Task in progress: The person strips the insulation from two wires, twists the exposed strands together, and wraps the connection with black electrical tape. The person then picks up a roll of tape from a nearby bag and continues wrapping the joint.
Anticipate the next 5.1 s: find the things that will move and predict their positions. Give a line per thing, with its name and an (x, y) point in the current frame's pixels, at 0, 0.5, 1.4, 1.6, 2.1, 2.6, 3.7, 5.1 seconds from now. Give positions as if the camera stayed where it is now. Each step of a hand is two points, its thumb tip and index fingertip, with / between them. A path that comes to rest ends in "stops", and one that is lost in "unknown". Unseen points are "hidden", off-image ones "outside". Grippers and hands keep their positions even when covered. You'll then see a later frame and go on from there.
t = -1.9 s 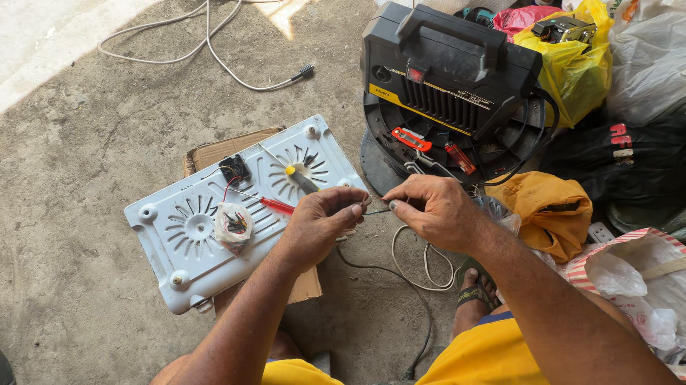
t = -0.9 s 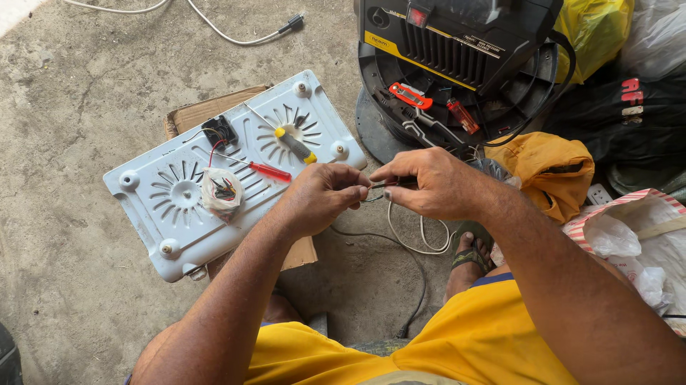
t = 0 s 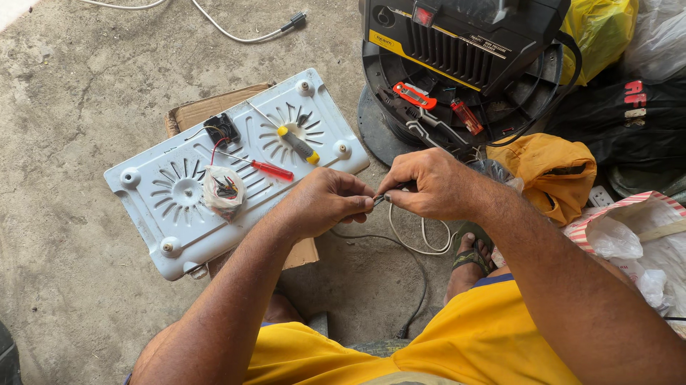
left hand: (372, 204)/(375, 201) (368, 200)/(366, 196) (368, 206)/(369, 201) (371, 209)/(366, 206) (369, 201)/(369, 206) (368, 204)/(366, 203) (360, 225)/(358, 211) (358, 221)/(362, 220)
right hand: (393, 198)/(383, 193) (397, 195)/(388, 189) (381, 201)/(379, 196) (379, 205)/(375, 198) (378, 198)/(374, 197) (378, 195)/(374, 195) (394, 212)/(382, 206) (389, 211)/(378, 203)

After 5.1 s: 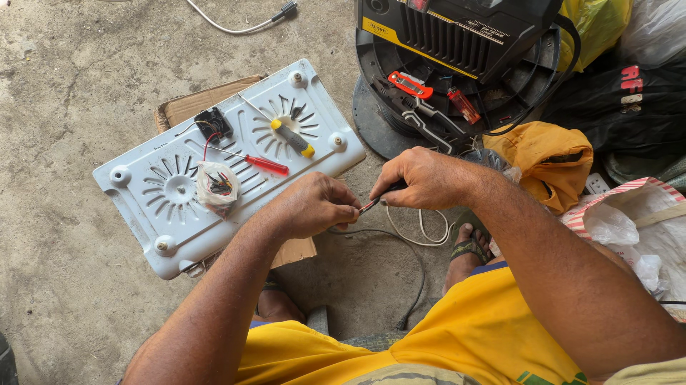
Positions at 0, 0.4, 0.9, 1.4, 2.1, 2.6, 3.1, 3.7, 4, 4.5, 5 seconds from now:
dark grey power cord: (367, 230) (367, 230) (367, 233) (366, 232) (367, 233) (367, 232) (351, 243) (360, 251) (360, 258) (351, 263) (352, 248)
black power cord: (390, 189) (379, 197) (380, 192) (379, 193) (378, 193) (377, 193) (368, 173) (393, 155) (405, 154) (395, 172) (391, 167)
left hand: (354, 215)/(358, 214) (353, 212)/(356, 214) (352, 208)/(354, 211) (352, 206)/(354, 209) (352, 206)/(353, 210) (352, 205)/(352, 209) (325, 185)/(328, 188) (349, 172)/(352, 172) (357, 174)/(361, 171) (370, 182)/(372, 182) (373, 175)/(374, 172)
right hand: (385, 204)/(373, 197) (387, 199)/(379, 192) (385, 181)/(376, 189) (384, 182)/(376, 189) (384, 186)/(376, 189) (384, 184)/(377, 188) (373, 188)/(358, 167) (408, 158)/(400, 153) (421, 158)/(412, 152) (402, 181)/(391, 173) (397, 170)/(393, 164)

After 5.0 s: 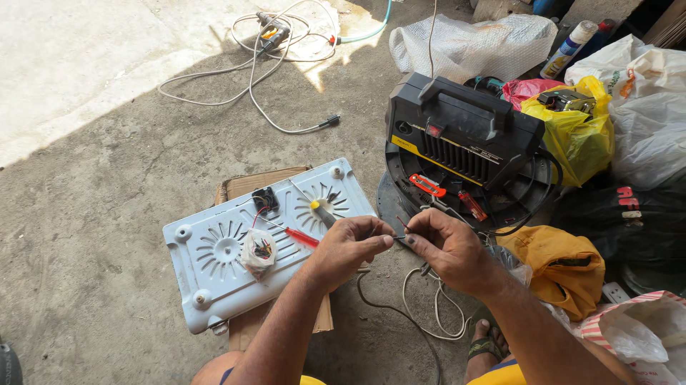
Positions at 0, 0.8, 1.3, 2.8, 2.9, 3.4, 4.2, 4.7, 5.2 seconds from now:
dark grey power cord: (369, 303) (372, 292) (372, 296) (385, 291) (386, 286) (379, 283) (376, 289) (376, 299) (379, 301)
black power cord: (405, 237) (409, 234) (407, 239) (389, 218) (390, 218) (399, 217) (391, 225) (394, 228) (411, 255)
left hand: (391, 242)/(391, 240) (391, 241)/(390, 236) (397, 243)/(394, 237) (374, 221)/(372, 224) (374, 223)/(375, 227) (386, 223)/(380, 229) (380, 228)/(379, 228) (382, 227)/(375, 222) (405, 254)/(400, 257)
right hand: (410, 241)/(407, 235) (416, 236)/(416, 227) (412, 240)/(410, 233) (389, 221)/(389, 218) (390, 224)/(390, 221) (398, 224)/(394, 226) (394, 228)/(393, 227) (399, 234)/(395, 227) (414, 258)/(411, 253)

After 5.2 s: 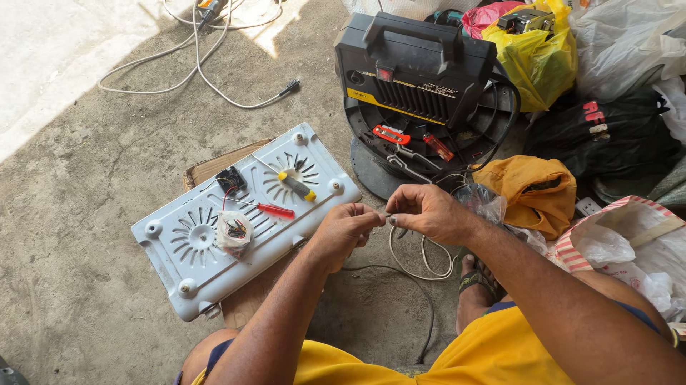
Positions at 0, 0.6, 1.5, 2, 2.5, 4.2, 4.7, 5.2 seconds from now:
dark grey power cord: (364, 267) (361, 272) (407, 285) (372, 275) (361, 268) hidden hidden (441, 266)
black power cord: (390, 217) (394, 213) (380, 203) (365, 222) (358, 228) hidden hidden (450, 166)
orange-yellow cloth bag: (531, 190) (531, 190) (531, 190) (531, 190) (531, 190) (531, 190) (506, 180) (516, 177)
left hand: (383, 217)/(379, 221) (386, 211)/(384, 221) (307, 171)/(315, 162) (262, 193)/(271, 191) (254, 221)/(265, 218) unknown
right hand: (393, 220)/(389, 215) (397, 217)/(395, 213) outside (543, 278)/(559, 271) (515, 206)/(513, 195) (490, 213)/(497, 199) (454, 208)/(452, 195) (495, 218)/(506, 210)

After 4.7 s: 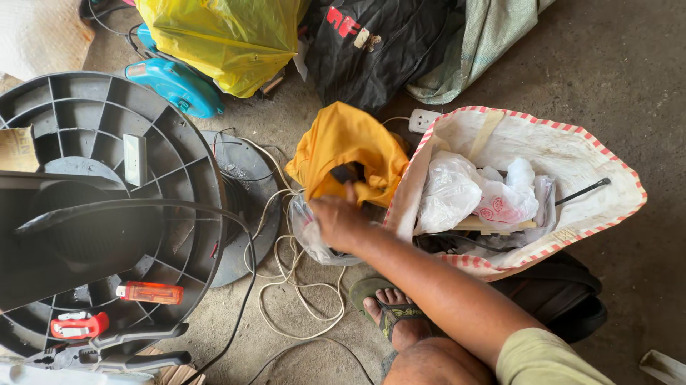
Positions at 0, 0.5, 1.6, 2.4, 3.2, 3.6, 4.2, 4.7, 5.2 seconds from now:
orange-yellow cloth bag: (347, 155) (349, 153) (337, 124) (354, 155) (358, 178) stops
roll of black electrical tape: hidden hidden hidden hidden (429, 191) (275, 286) outside outside outside
right hand: (323, 220)/(313, 205) (365, 205)/(373, 183) (365, 152)/(351, 137) (400, 182)/(391, 175) (421, 193)/(423, 186) (340, 319)/(304, 295) outside outside outside

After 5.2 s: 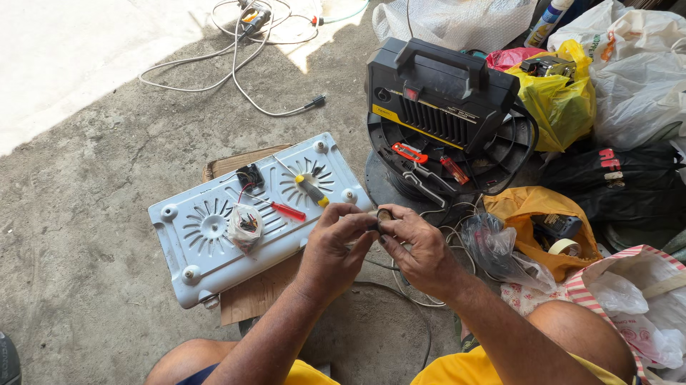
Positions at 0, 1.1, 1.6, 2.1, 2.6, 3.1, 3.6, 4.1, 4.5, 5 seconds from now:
roll of black electrical tape: (384, 219) (386, 226) (389, 222) (385, 223) (384, 222) (385, 218) (394, 233) (395, 235) (403, 236) (403, 223)
left hand: (373, 235)/(372, 224) (370, 236)/(370, 224) (376, 251)/(371, 237) (371, 228)/(369, 221) (369, 229)/(372, 215) (364, 228)/(352, 205) (350, 211)/(344, 206) (335, 209)/(330, 206) (312, 201)/(306, 197) (310, 212)/(311, 209)
right hand: (382, 239)/(374, 223) (389, 242)/(386, 229) (389, 238)/(387, 225) (387, 240)/(383, 227) (386, 237)/(384, 224) (388, 230)/(389, 223) (381, 236)/(380, 222) (373, 238)/(381, 239) (386, 234)/(391, 232) (391, 223)/(388, 216)

